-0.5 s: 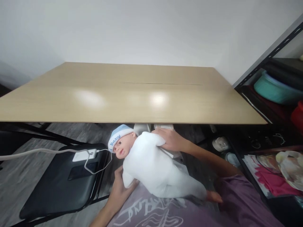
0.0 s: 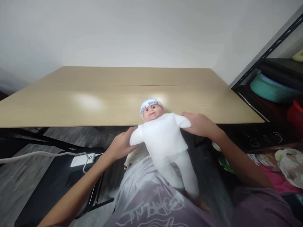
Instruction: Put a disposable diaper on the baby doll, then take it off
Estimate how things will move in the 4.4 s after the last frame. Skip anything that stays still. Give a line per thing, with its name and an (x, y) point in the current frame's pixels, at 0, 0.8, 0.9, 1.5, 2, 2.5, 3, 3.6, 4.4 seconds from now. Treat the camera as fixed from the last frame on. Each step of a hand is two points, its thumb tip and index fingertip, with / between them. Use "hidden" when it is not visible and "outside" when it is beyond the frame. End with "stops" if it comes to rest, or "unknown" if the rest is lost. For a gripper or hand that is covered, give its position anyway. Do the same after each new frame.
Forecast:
baby doll in white outfit: (166, 145) (159, 115) (158, 109) (154, 91) (155, 83) stops
left hand: (138, 144)/(137, 131) (138, 110)/(134, 107) (138, 105)/(134, 103) (138, 88)/(133, 86) (140, 83)/(135, 80) (137, 85)/(133, 81) (130, 83)/(130, 84) (128, 83)/(128, 85) (127, 82)/(127, 85)
right hand: (181, 125)/(181, 122) (177, 108)/(181, 109) (175, 105)/(180, 105) (167, 89)/(172, 89) (167, 83)/(172, 82) (170, 85)/(173, 79) (180, 84)/(178, 84) stops

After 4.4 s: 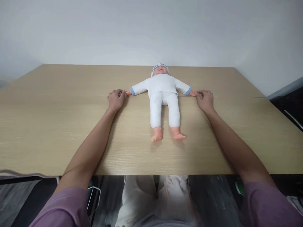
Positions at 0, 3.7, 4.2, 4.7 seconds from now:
right hand: (197, 94)/(196, 93) outside outside outside

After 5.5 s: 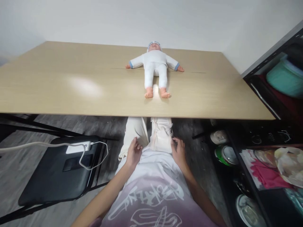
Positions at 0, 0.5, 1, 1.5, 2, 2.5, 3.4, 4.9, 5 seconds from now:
baby doll in white outfit: (155, 64) (155, 64) (155, 64) (155, 64) (155, 64) (155, 64) (154, 64) (151, 57) (152, 58)
white disposable diaper: (161, 135) (161, 135) (162, 151) (157, 123) (158, 124) (157, 112) (158, 113) hidden (150, 81)
left hand: (137, 137)/(136, 141) (154, 136)/(152, 137) (160, 146)/(159, 142) (151, 127)/(148, 123) (152, 131)/(149, 127) (134, 101)/(137, 97) (159, 87)/(165, 87) (159, 60)/(161, 53) (159, 66)/(161, 58)
right hand: (173, 142)/(172, 140) (167, 137)/(169, 133) (170, 148)/(171, 142) (161, 131)/(163, 127) (167, 121)/(169, 112) (150, 111)/(149, 99) (151, 111)/(147, 99) unknown

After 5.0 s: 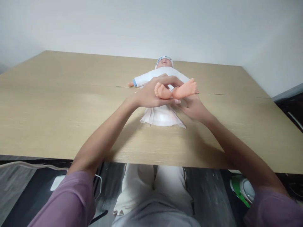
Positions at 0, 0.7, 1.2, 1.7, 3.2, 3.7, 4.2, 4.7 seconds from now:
white disposable diaper: (162, 113) (162, 113) (162, 113) (163, 115) (163, 87) (163, 87) (163, 88) (163, 91)
left hand: (181, 104)/(183, 90) (148, 123)/(153, 111) (141, 120)/(154, 114) (157, 124)/(157, 109) unknown

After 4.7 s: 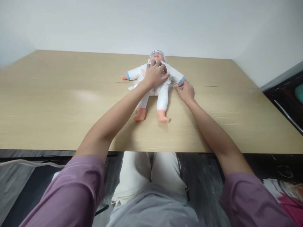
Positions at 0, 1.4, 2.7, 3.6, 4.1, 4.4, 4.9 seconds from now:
left hand: (169, 76)/(168, 73) (169, 86)/(166, 76) (156, 69)/(159, 67) (134, 88)/(131, 89) (134, 73)/(129, 80) (149, 69)/(144, 76) (147, 69)/(145, 71)
right hand: (176, 86)/(178, 86) (176, 80)/(179, 86) (167, 80)/(161, 75) (143, 78)/(144, 76) (142, 82)/(144, 78) (146, 79)/(145, 70) (150, 72)/(147, 62)

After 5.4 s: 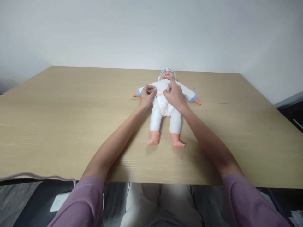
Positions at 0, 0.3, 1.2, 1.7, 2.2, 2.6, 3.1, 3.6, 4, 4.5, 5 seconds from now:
left hand: (157, 87)/(154, 89) (162, 107)/(160, 111) (163, 115)/(159, 116) (162, 114)/(162, 113) (163, 114)/(161, 114) (162, 113)/(156, 110) (163, 112)/(155, 105) unknown
right hand: (166, 91)/(162, 79) (163, 118)/(163, 117) (171, 119)/(170, 116) (169, 120)/(168, 114) (167, 119)/(169, 115) (170, 116)/(172, 113) (174, 111)/(177, 111) (171, 115)/(172, 114) (171, 115)/(173, 116) (173, 112)/(175, 113) (176, 107)/(180, 104)

